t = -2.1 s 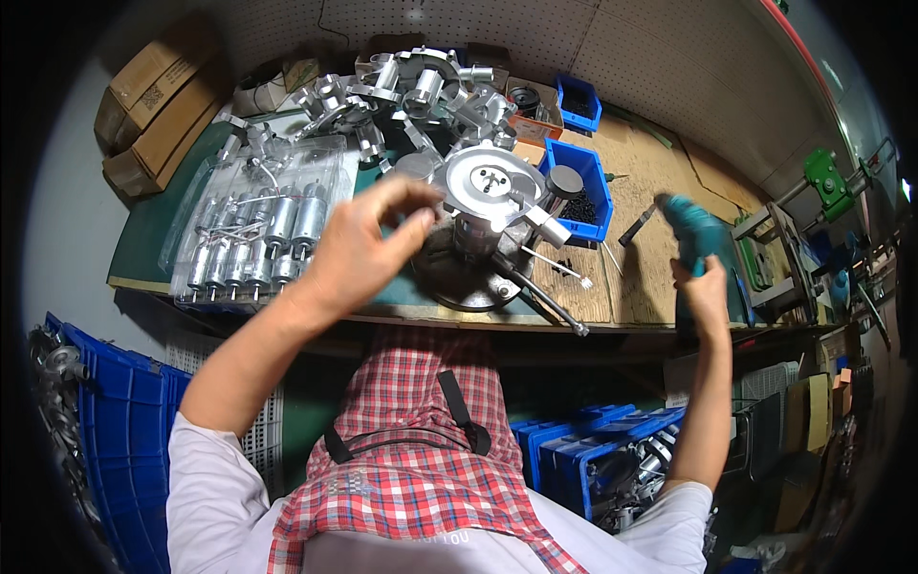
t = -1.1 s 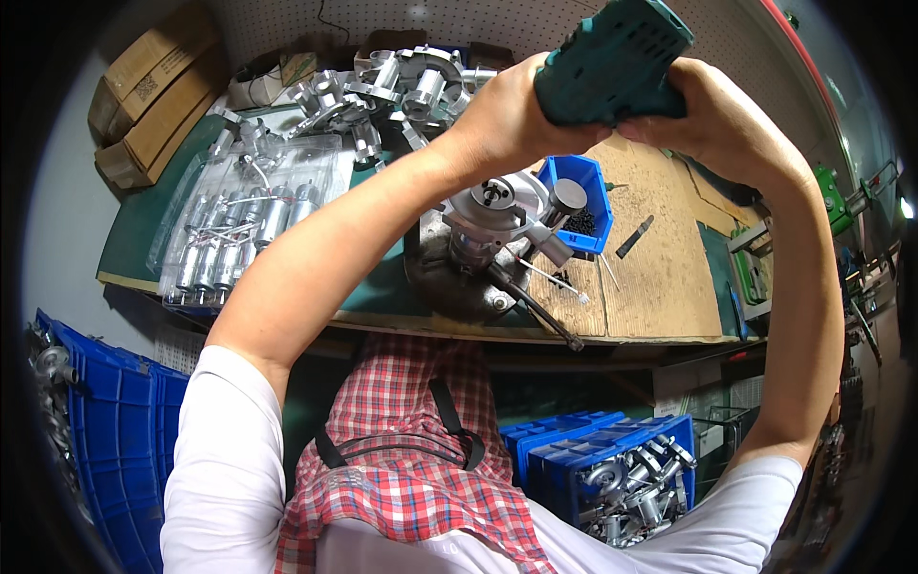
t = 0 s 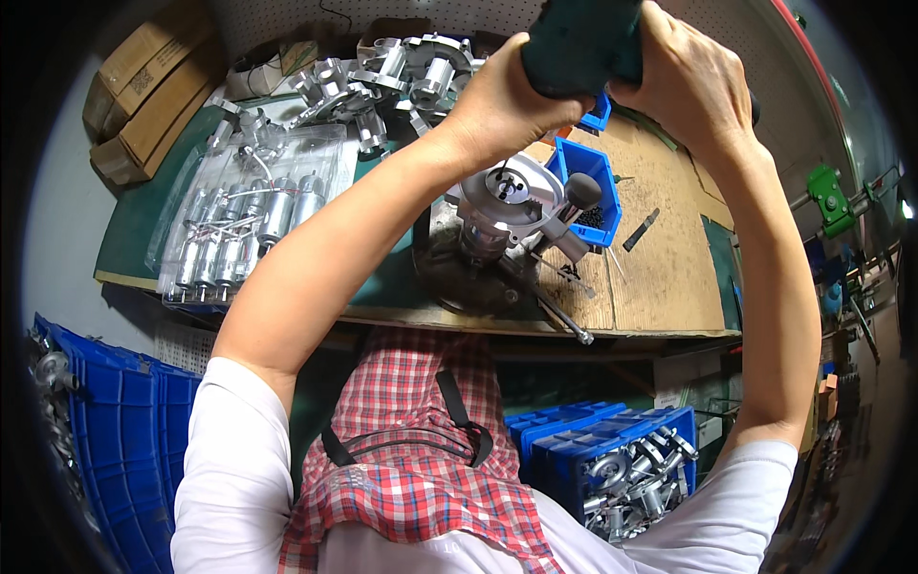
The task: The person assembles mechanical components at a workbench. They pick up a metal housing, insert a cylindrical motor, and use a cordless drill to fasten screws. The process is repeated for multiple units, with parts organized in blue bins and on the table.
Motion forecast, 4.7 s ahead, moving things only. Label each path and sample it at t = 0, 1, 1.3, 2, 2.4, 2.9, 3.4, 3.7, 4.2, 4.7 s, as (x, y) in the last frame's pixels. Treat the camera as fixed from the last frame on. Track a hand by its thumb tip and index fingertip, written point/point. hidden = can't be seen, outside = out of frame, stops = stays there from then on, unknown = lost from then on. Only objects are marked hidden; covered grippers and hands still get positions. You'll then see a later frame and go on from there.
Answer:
teal cordless drill: (588, 43) (555, 72) (569, 49) (601, 70) (598, 73) (594, 64) (588, 59) (582, 63) (590, 84) (587, 77)
left hand: (587, 112)/(569, 74) (592, 89)/(565, 51) (607, 60)/(597, 37) (604, 127)/(598, 111) (594, 127)/(579, 106) (602, 125)/(578, 74) (589, 128)/(565, 66) (584, 132)/(568, 75) (583, 153)/(574, 130) (584, 143)/(572, 123)
right hand: (624, 76)/(644, 36) (595, 54)/outside unknown

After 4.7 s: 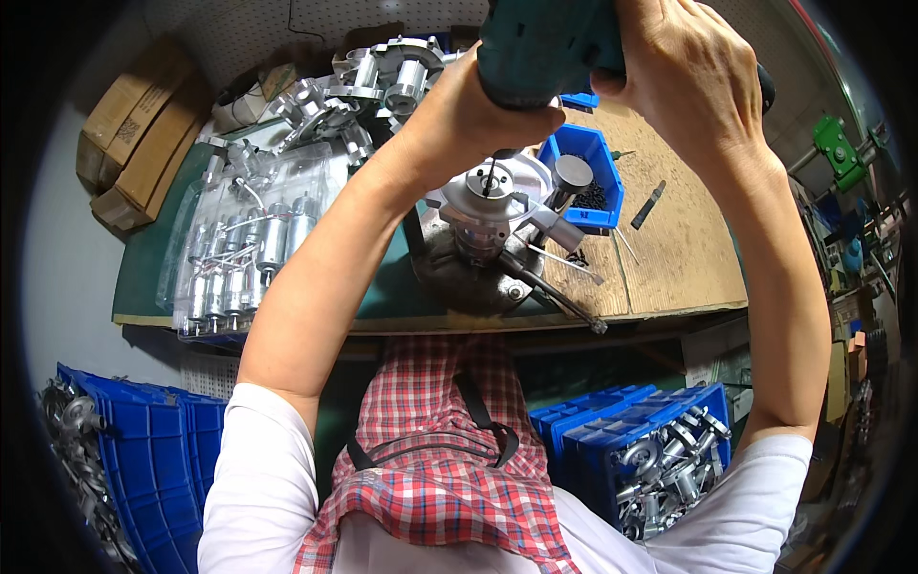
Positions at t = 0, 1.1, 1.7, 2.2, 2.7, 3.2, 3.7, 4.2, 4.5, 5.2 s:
teal cordless drill: (548, 50) outside (657, 227) (660, 230) (664, 238) stops
metal housing with motor attached: (491, 191) (491, 191) (491, 191) (491, 191) (493, 183) (483, 161) (606, 361) (744, 488) (733, 446) hidden
steel fixture lever: (555, 296) (555, 296) (535, 287) (427, 300) hidden hidden hidden (414, 318) stops
left hand: (561, 122)/(547, 102) outside (605, 353)/(601, 337) (444, 370)/(442, 361) (483, 230)/(491, 243) (483, 216)/(490, 212) (541, 351)/(555, 329) (483, 391)/(496, 327) (476, 343)/(480, 281) (205, 213)/(202, 200)

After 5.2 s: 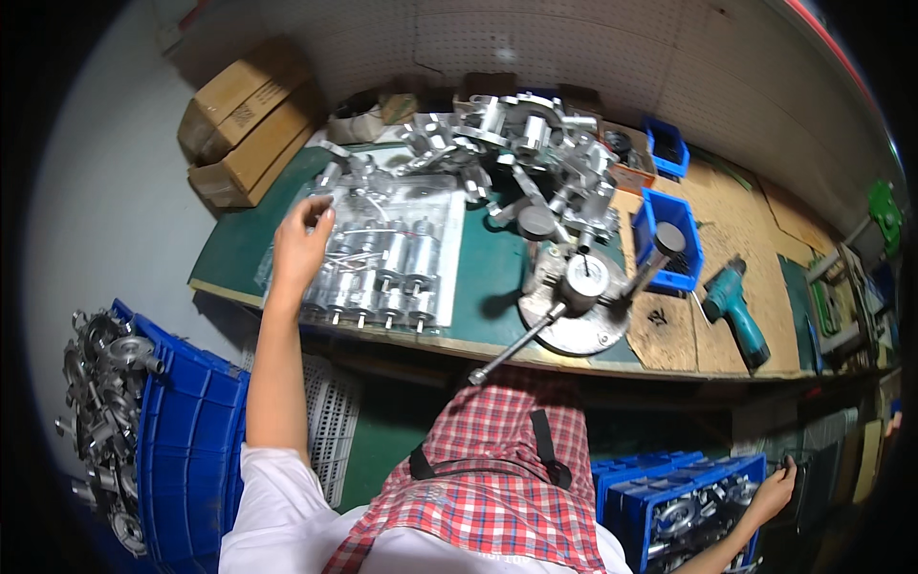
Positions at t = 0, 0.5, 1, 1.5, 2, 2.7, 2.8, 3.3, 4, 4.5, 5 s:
round metal housing: (336, 162) (319, 145) (330, 96) (477, 393) (483, 421) (483, 415) (481, 415) (495, 419) (495, 419) (502, 408) (482, 456)
cylindrical motor with wire: (392, 254) (392, 254) (392, 254) (392, 254) (392, 254) (391, 250) (390, 251) (433, 403) (514, 452) (507, 428) (486, 423)
left hand: (329, 211)/(326, 199) (336, 139)/(310, 140) (305, 108)/(308, 102) (426, 380)/(449, 332) (331, 191)/(324, 178) (422, 257)/(393, 227) (420, 260)/(393, 227) (416, 423)/(451, 255) (509, 448)/(510, 442) (501, 445)/(506, 404) (490, 429)/(493, 389)
right hand: (783, 472)/(788, 460) (758, 449)/(762, 432) (736, 418)/(737, 392) (538, 325)/(498, 336) (484, 443)/(490, 407) (484, 444)/(489, 405) (483, 444)/(487, 405) (528, 436)/(535, 405) (511, 475)/(533, 438) (497, 445)/(529, 420) (495, 444)/(510, 409)

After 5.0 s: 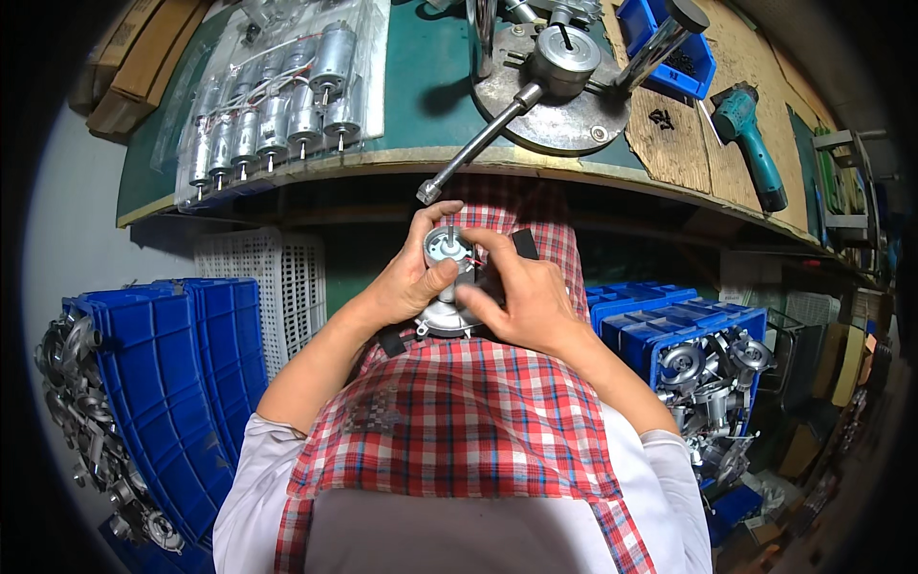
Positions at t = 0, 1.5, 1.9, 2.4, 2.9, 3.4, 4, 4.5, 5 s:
round metal housing: (448, 309) (511, 259) (456, 234) (485, 224) (492, 234) (474, 221) (482, 221) (492, 220) (458, 220)
cylindrical motor with wire: (449, 258) (507, 258) (452, 234) (487, 223) (494, 235) (473, 220) hidden hidden (456, 219)
small black screw: hidden hidden (656, 124) (541, 210) (515, 224) hidden hidden hidden hidden
small black screw: hidden hidden hidden hidden hidden (649, 119) (488, 226) (492, 223) hidden
left hand: (455, 266)/(454, 211) (540, 277)/(528, 217) (480, 238)/(471, 190) (495, 231)/(490, 184) (501, 241)/(488, 195) (481, 220)/(472, 181) (499, 240)/(484, 191) (502, 237)/(493, 200) (467, 209)/(456, 174)
right hand: (466, 285)/(478, 235) (517, 254)/(504, 242) (666, 129)/(676, 128) (563, 217)/(562, 203) (527, 225)/(546, 211) (656, 124)/(655, 117) (505, 225)/(511, 217) (501, 222)/(514, 212) (667, 125)/(678, 125)

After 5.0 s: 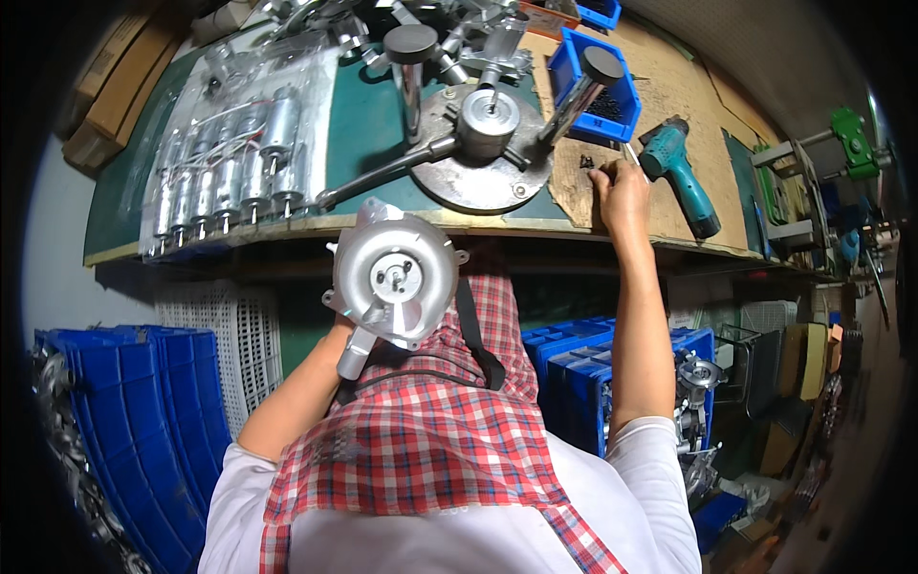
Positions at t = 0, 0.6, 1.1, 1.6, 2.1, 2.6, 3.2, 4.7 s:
teal cordless drill: (674, 169) (674, 169) (674, 169) (678, 166) (734, 180) (521, 339) (513, 344) (506, 336)
round metal housing: (396, 278) (403, 270) (425, 278) (346, 306) (365, 314) (370, 312) (376, 316) (381, 315)
cylindrical motor with wire: (396, 277) (407, 268) (429, 277) (346, 304) (366, 312) (371, 310) (379, 315) (385, 314)
small black screw: (592, 168) (448, 281) (430, 292) hidden hidden hidden hidden hidden
left hand: (406, 267)/(396, 233) (414, 284)/(399, 250) (429, 302)/(409, 264) (361, 298)/(364, 277) (367, 317)/(361, 294) (369, 315)/(359, 284) (372, 316)/(362, 284) (373, 313)/(372, 288)
right hand: (598, 171)/(609, 169) (475, 275)/(469, 262) (441, 301)/(445, 289) (677, 208)/(705, 176) (707, 183)/(717, 179) (513, 383)/(510, 359) (505, 386)/(501, 363) (499, 382)/(495, 352)

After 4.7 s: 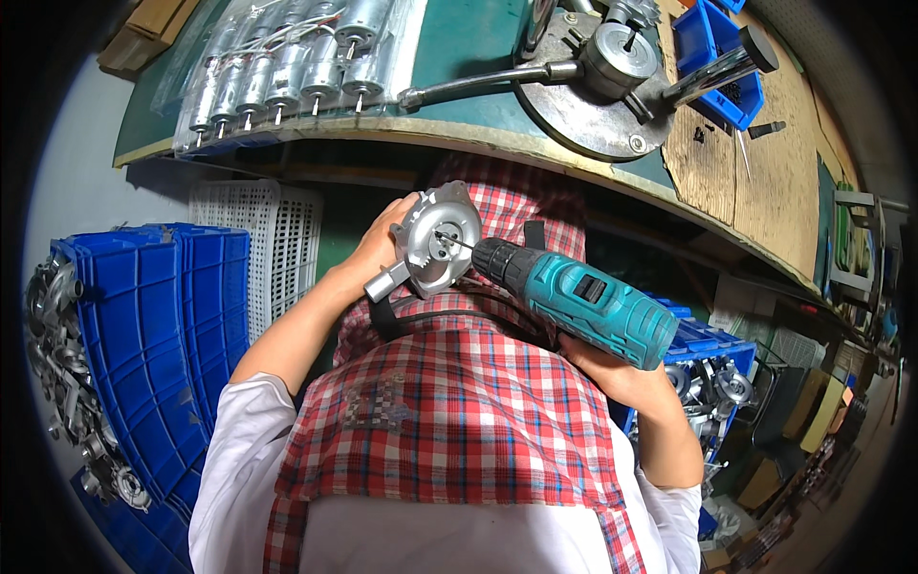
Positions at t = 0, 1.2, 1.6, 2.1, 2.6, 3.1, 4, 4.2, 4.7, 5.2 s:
teal cordless drill: (585, 298) (583, 291) (583, 307) (577, 317) (592, 309) (582, 327) (863, 413) (849, 314) (785, 204) (774, 188)
round metal housing: (440, 241) (440, 237) (439, 231) (441, 231) (411, 214) (414, 205) (423, 211) (424, 212) (429, 228) (430, 225)
left hand: (431, 238)/(434, 210) (429, 231)/(429, 191) (429, 215)/(437, 195) (433, 212)/(443, 202) (423, 210)/(431, 188) (436, 210)/(441, 187) (439, 203)/(442, 180) (432, 210)/(435, 185) (433, 229)/(437, 201) (428, 229)/(435, 198)
right hand: (563, 347)/(567, 312) (562, 340)/(566, 312) (562, 350)/(564, 327) (557, 350)/(563, 304) (538, 327)/(540, 283) (530, 331)/(531, 288) (844, 362)/(852, 335) (819, 289)/(836, 281) (769, 224)/(796, 195) (763, 208)/(785, 178)

